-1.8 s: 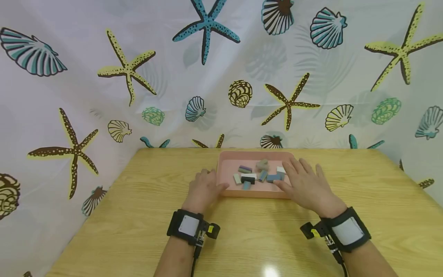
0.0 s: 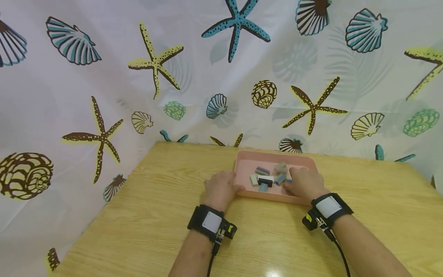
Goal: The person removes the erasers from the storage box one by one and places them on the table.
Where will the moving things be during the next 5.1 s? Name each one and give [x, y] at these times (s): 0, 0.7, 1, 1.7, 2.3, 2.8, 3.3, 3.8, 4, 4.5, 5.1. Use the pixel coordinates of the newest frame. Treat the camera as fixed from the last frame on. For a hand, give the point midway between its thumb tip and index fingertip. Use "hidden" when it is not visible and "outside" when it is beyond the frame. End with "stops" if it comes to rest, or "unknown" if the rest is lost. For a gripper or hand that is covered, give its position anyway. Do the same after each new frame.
blue eraser: hidden [269, 184] [261, 197] [247, 224] [248, 227] stops
right hand: [286, 179] [267, 183] [260, 196] [248, 221] [249, 224] [259, 206] [283, 184] [294, 180] [294, 182] [295, 181] [291, 178]

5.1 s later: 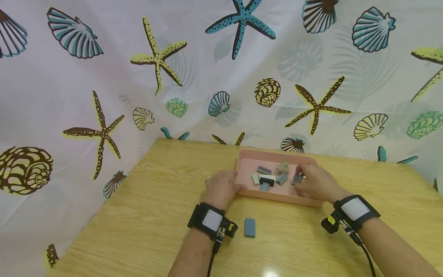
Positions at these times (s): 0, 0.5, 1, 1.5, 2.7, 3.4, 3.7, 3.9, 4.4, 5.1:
gray eraser: [298, 179] [284, 184] [270, 207] [266, 225] stops
white eraser: [305, 175] [305, 175] [305, 175] [305, 175] [305, 175] hidden hidden hidden hidden [295, 175]
right hand: [293, 178] [281, 182] [268, 204] [264, 221] [278, 191] [296, 172] [297, 171] [298, 172] [296, 172] [291, 173]

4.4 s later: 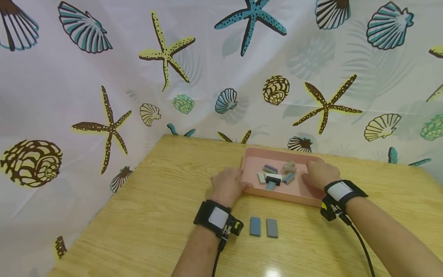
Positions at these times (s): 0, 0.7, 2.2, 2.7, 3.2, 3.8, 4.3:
white eraser: hidden [303, 175] [299, 228] stops
right hand: [304, 172] [299, 172] [294, 225] [293, 229] [289, 197] [292, 169] [290, 164]

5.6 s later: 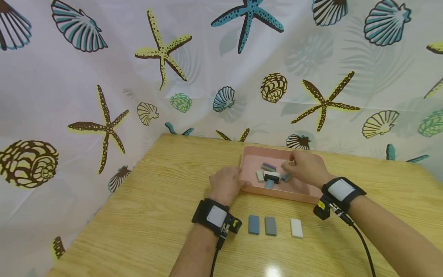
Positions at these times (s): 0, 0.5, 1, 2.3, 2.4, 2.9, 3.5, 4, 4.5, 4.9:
tan eraser: [288, 165] [296, 172] [306, 185] [317, 228] [317, 229] [319, 233] stops
right hand: [285, 163] [290, 171] [300, 182] [304, 228] [303, 227] [295, 191] [289, 172] [285, 174] [286, 174] [291, 175]

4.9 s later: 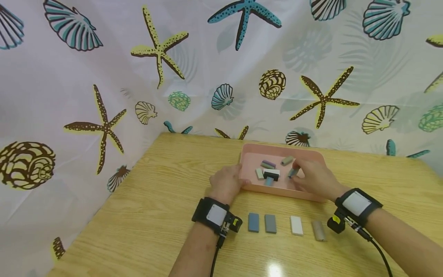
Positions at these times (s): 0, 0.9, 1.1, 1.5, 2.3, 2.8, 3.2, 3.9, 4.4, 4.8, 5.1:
blue and green eraser: [293, 172] [303, 182] [308, 186] [311, 202] [331, 224] stops
right hand: [290, 172] [301, 181] [305, 186] [309, 201] [329, 220] [328, 223] [321, 212] [290, 182] [270, 179] stops

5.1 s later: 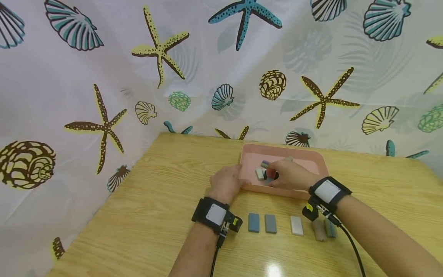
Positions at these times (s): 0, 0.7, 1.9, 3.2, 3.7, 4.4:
light blue eraser: [268, 181] [269, 180] [282, 178] [307, 202] [323, 212] [347, 226]
right hand: [267, 180] [267, 180] [282, 178] [304, 201] [317, 210] [340, 222]

